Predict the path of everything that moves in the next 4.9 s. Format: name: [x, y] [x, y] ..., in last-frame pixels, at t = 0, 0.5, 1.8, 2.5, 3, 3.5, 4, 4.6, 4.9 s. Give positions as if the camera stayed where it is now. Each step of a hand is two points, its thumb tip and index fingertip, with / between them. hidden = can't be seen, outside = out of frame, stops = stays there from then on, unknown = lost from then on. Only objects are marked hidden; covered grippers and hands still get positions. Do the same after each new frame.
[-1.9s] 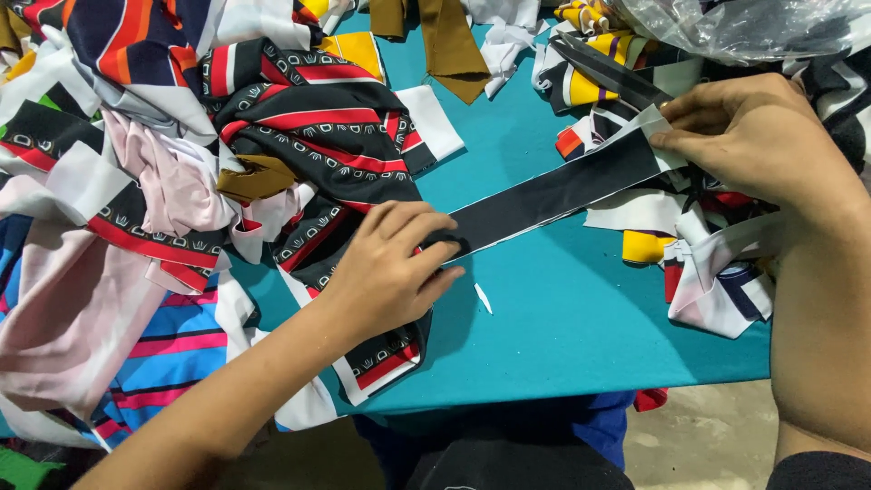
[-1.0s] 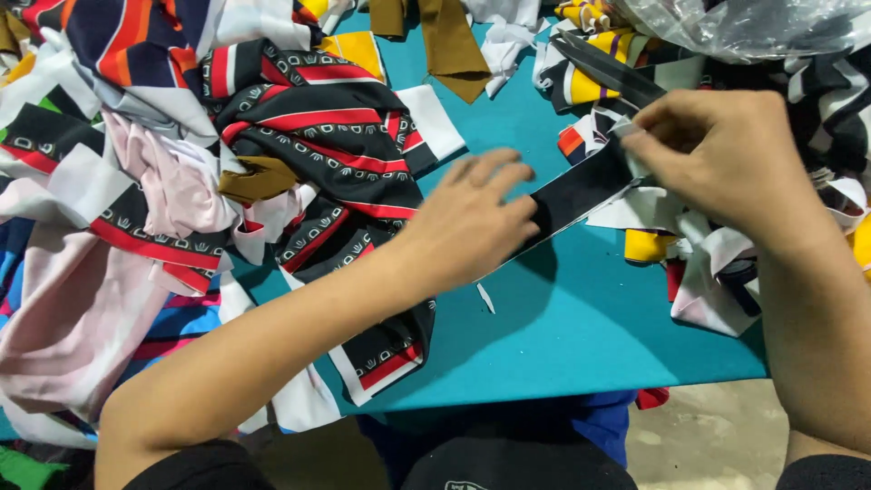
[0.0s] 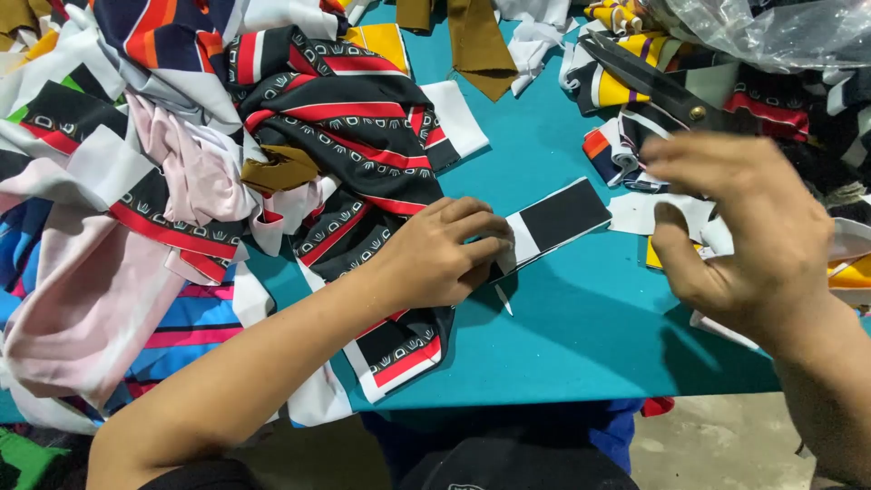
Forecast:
black fabric strip with white ends: [547, 225] [550, 225] [545, 227] [547, 226] [547, 228] [549, 223] [549, 226] [573, 219] [584, 219]
left hand: [485, 263]/[506, 245] [488, 266]/[497, 249] [494, 259]/[499, 254] [488, 267]/[495, 249] [495, 257]/[502, 252] [493, 260]/[504, 250] [498, 261]/[507, 255] [513, 277]/[525, 270] [528, 287]/[553, 269]
right hand: [651, 211]/[641, 160] [665, 236]/[683, 213] [602, 206]/[592, 206] [636, 225]/[636, 180] [649, 266]/[609, 223] [727, 259]/[767, 244] [611, 197]/[627, 183] [615, 187]/[621, 185] [622, 175]/[623, 162]

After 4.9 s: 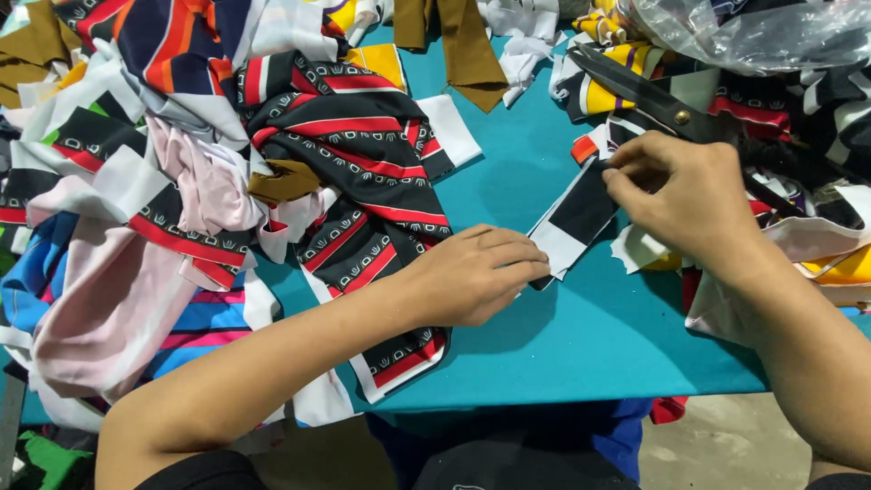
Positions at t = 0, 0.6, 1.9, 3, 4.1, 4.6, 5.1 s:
black fabric strip with white ends: [573, 222] [570, 222] [563, 228] [545, 247] [545, 222] [539, 221] [537, 219]
left hand: [521, 289]/[544, 271] [538, 256]/[545, 253] [521, 267]/[524, 266] [526, 249]/[512, 258] [529, 224]/[538, 214] [515, 211]/[533, 206] [518, 209]/[529, 200]
right hand: [607, 179]/[609, 167] [593, 184]/[597, 176] [596, 188]/[597, 179] [562, 225]/[562, 222] [545, 232]/[537, 215] [554, 223]/[544, 210] [547, 226]/[534, 210]

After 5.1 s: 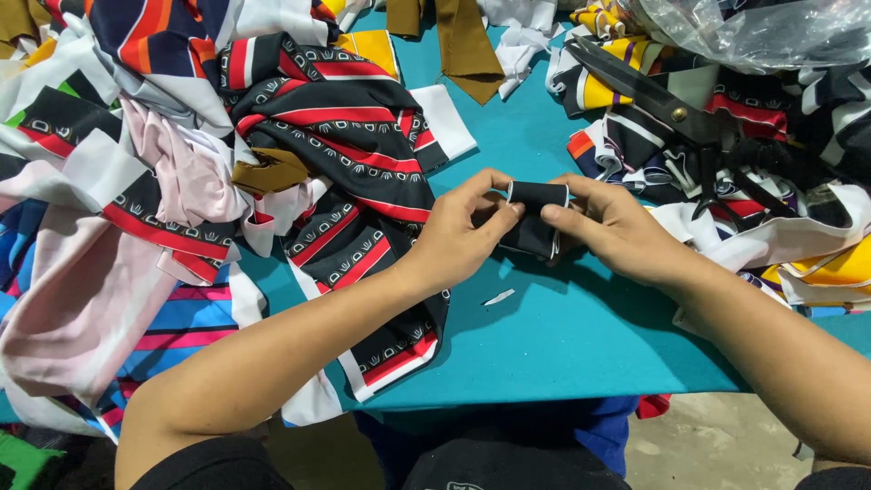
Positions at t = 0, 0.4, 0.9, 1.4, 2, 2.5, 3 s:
left hand: [515, 206]/[527, 197] [515, 204]/[532, 197] [503, 199]/[521, 200] [520, 215]/[522, 190] [526, 217]/[534, 204] [534, 227]/[538, 218] [537, 232]/[536, 232]
right hand: [543, 223]/[531, 207] [547, 215]/[537, 200] [558, 209]/[536, 198] [544, 217]/[532, 193] [562, 209]/[546, 186] outside [853, 34]/outside

